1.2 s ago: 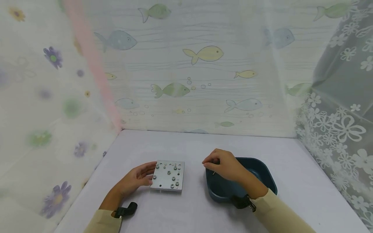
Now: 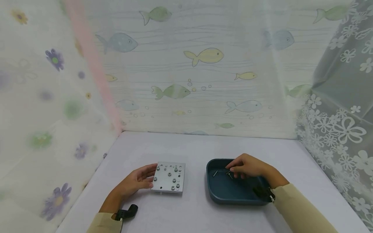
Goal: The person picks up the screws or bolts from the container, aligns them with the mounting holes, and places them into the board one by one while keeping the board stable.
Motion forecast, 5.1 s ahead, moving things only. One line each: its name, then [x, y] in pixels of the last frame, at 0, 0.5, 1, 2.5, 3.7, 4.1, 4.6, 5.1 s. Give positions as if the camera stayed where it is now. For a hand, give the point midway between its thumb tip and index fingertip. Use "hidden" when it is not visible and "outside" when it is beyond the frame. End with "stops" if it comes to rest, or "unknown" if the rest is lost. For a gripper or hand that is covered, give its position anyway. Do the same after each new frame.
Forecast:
small silver screw: [229, 172] [229, 172] [230, 172] [231, 174] [223, 156] [213, 154] [198, 157] [182, 166]
right hand: [227, 169] [228, 172] [229, 173] [232, 173] [223, 157] [214, 154] [199, 157] [183, 166]

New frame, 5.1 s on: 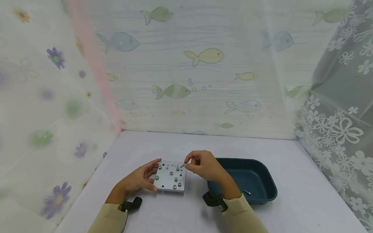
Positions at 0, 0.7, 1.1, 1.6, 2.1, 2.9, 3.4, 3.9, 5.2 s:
small silver screw: [182, 166] [168, 179] [165, 183] [164, 185] stops
right hand: [183, 165] [168, 177] [164, 182] [162, 183] [161, 185] [162, 186] [164, 182] [182, 180] [217, 169]

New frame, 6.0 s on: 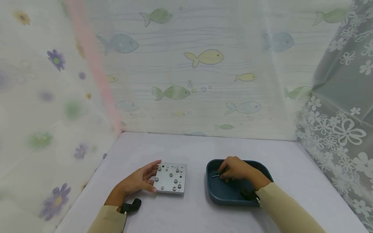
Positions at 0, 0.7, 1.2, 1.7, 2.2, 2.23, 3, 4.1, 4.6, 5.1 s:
thin silver screw: [216, 175] [216, 176] [217, 173] [214, 166] [200, 162] [199, 162] [184, 164] [182, 169] stops
right hand: [218, 176] [218, 175] [217, 171] [213, 164] [200, 160] [199, 160] [184, 161] [180, 168] [180, 169] [180, 166]

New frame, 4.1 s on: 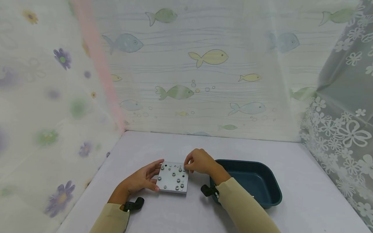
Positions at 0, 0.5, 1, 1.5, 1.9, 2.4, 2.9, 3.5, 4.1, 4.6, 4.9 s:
silver socket-head bolt: hidden hidden hidden hidden hidden [250, 195] [249, 196] [239, 191] [239, 192] [238, 186] [237, 180]
right hand: [183, 167] [183, 168] [183, 165] [201, 166] [223, 171] [240, 184] [244, 190] [235, 187] [237, 194] [235, 189] [235, 182]

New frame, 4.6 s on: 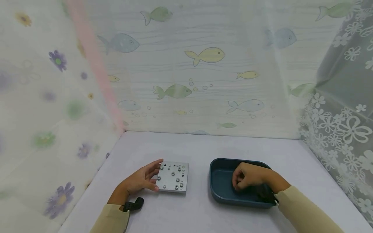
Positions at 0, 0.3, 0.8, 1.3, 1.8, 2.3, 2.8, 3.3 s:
silver socket-head bolt: [237, 185] [236, 179] [222, 168] [207, 162] [188, 161] [180, 169] stops
right hand: [234, 188] [234, 180] [220, 169] [205, 163] [186, 161] [179, 168] stops

